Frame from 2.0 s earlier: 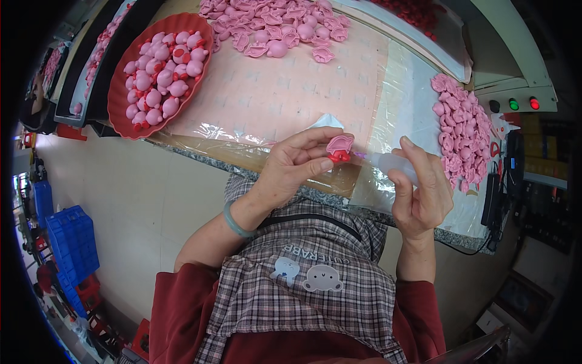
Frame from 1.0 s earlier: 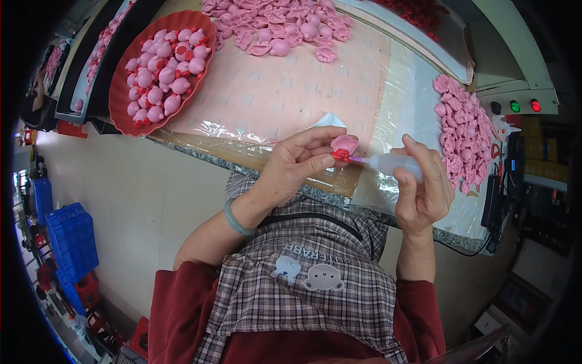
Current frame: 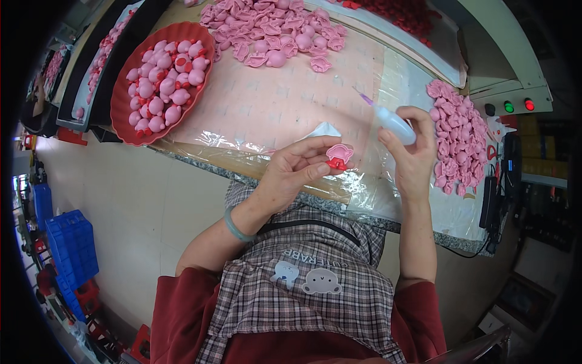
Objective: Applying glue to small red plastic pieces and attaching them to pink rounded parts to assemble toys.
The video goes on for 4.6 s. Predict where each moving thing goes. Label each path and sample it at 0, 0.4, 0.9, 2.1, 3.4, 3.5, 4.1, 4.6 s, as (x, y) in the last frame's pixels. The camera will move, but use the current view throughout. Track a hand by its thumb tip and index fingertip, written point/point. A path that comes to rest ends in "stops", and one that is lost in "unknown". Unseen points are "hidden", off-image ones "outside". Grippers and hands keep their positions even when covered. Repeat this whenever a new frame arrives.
small glue bottle with purple nozzle: (391, 122) (346, 93) (339, 94) stops
pink toy half with red piece: (339, 157) (342, 160) (337, 161) (338, 162) (343, 174) (343, 175) (335, 164) (330, 161)
pink rounded half shell: hidden hidden hidden (397, 134) (351, 172) (351, 172) (343, 161) (337, 158)
left hand: (328, 165)/(338, 138) (329, 169)/(339, 142) (327, 172)/(336, 142) (329, 170)/(340, 144) (335, 180)/(340, 158) (335, 180)/(341, 159) (330, 167)/(336, 143) (323, 161)/(325, 145)
right hand: (383, 130)/(394, 108) (343, 104)/(348, 85) (441, 117)/(442, 106) (410, 131)/(412, 129) (354, 183)/(356, 164) (355, 183)/(356, 165) (343, 179)/(342, 153) (337, 167)/(340, 144)

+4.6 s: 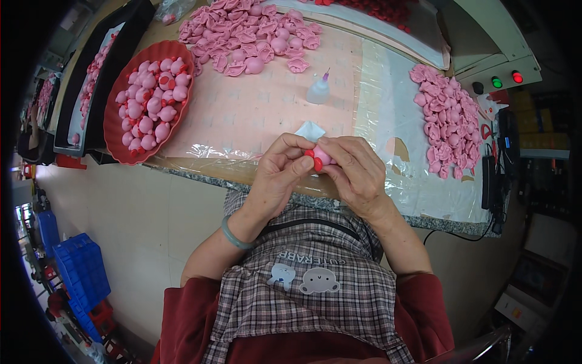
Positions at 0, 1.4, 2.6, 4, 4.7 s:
pink toy half with red piece: (316, 159) (330, 172) (329, 171) (306, 158) (307, 165)
left hand: (309, 160)/(310, 143) (320, 177)/(320, 162) (319, 177)/(318, 163) (310, 168)/(313, 139) (312, 178)/(315, 150)
right hand: (324, 164)/(324, 141) (329, 178)/(330, 153) unknown

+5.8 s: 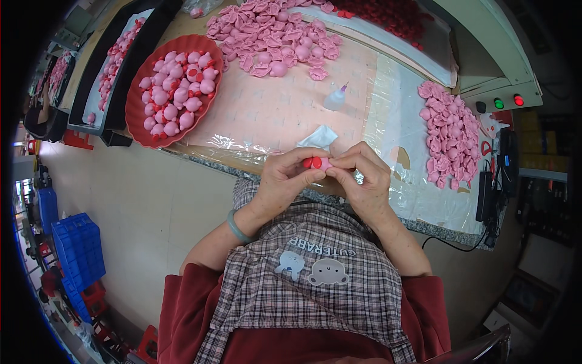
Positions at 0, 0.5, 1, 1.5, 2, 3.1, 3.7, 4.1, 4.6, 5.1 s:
pink toy half with red piece: (318, 163) (297, 160) (298, 158) (301, 159) (303, 161) (305, 161) (306, 169) (307, 170) (307, 169) (309, 162)
pink rounded half shell: (326, 164) (305, 162) (306, 158) hidden hidden (311, 161) (313, 168) (313, 169) (313, 168) (316, 163)
small white wiping cloth: (319, 138) (318, 140) (314, 148) (305, 149) (310, 152) (325, 142) stops
left hand: (321, 174)/(325, 152) (303, 170)/(306, 151) (301, 166)/(305, 147) (310, 168)/(309, 148) (311, 170)/(309, 147) (308, 168)/(309, 148) (311, 176)/(313, 160) unknown
right hand: (331, 169)/(334, 162) (329, 141)/(329, 125) (328, 143)/(331, 134) (317, 161)/(317, 155) (318, 156)/(318, 153) (323, 163)/(323, 153) (323, 164)/(325, 159) (323, 164)/(325, 159) (324, 165)/(326, 160) (328, 169)/(326, 148)

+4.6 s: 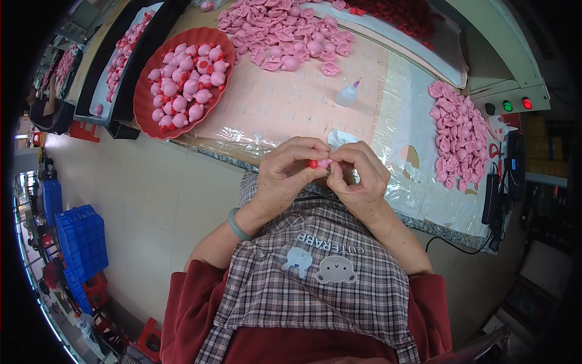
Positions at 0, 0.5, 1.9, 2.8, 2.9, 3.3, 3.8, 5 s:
left hand: (323, 172)/(325, 155) (324, 165)/(329, 143) (322, 165)/(322, 145) (322, 168)/(329, 152) (323, 168)/(328, 153) stops
right hand: (335, 160)/(337, 156) (339, 165)/(338, 143) (325, 168)/(327, 142) (335, 162)/(338, 156) (335, 162)/(337, 157) stops

